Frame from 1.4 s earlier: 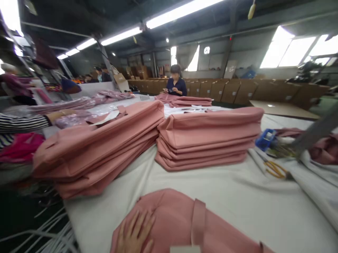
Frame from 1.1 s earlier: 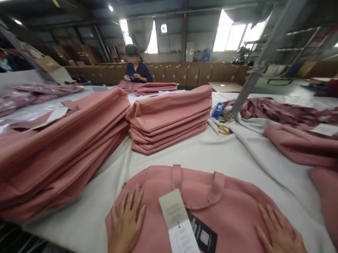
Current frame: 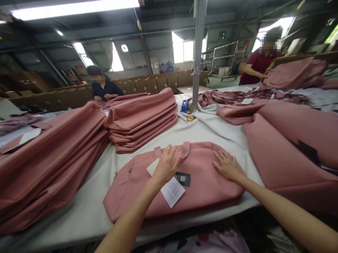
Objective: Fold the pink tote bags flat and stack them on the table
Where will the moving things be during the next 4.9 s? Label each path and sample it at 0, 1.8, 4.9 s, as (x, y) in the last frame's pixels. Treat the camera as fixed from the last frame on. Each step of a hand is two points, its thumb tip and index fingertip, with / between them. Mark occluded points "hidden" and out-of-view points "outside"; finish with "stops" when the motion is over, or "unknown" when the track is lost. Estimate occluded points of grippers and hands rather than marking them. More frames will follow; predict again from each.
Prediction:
pink tote bag with hang tags: (177, 179) (188, 184) (182, 171)
left hand: (178, 157)/(174, 147) (145, 188)/(140, 178) (143, 155)/(140, 155)

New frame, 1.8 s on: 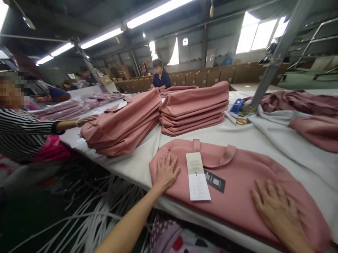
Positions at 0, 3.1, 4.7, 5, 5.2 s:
pink tote bag with hang tags: (222, 186) (217, 171) (161, 119) (109, 105) (111, 109)
left hand: (178, 168)/(176, 158) (183, 140)/(179, 139) (109, 128)/(114, 128) (77, 92)/(75, 95) unknown

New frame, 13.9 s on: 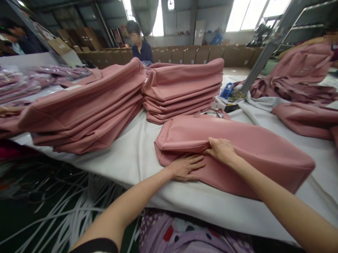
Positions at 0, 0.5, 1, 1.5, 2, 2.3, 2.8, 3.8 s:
pink tote bag with hang tags: (232, 151) (235, 153) (219, 151) (211, 148) (201, 146) (198, 145) (191, 148) (202, 147)
left hand: (200, 180)/(206, 164) (171, 163)/(171, 155) (193, 164)/(203, 151) (242, 170)/(268, 165) (238, 181)/(247, 168) (245, 176)/(249, 172) (253, 187)/(265, 187) (241, 187)/(261, 177)
right hand: (205, 149)/(211, 146) (203, 159)/(202, 161) (206, 169)/(199, 161) (243, 204)/(237, 186) (238, 194)/(237, 180) (289, 191)/(291, 184) (268, 172)/(272, 178) (272, 160)/(270, 166)

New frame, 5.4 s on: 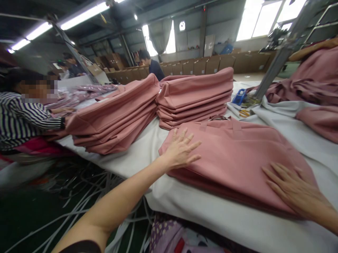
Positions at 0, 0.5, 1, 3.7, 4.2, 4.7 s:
pink tote bag with hang tags: (238, 160) (238, 161) (233, 161) hidden hidden (261, 152)
left hand: (198, 158)/(199, 144) (189, 170)/(191, 156) (173, 156)/(160, 147) unknown

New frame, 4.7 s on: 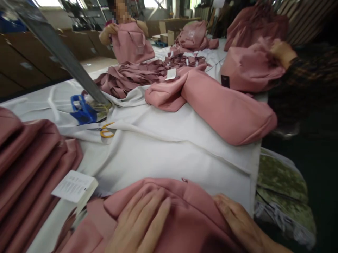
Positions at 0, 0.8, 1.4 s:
pink tote bag with hang tags: (153, 228) (163, 228) (157, 235)
right hand: (217, 201)/(209, 208) (236, 226)/(237, 228) (215, 220)/(220, 220)

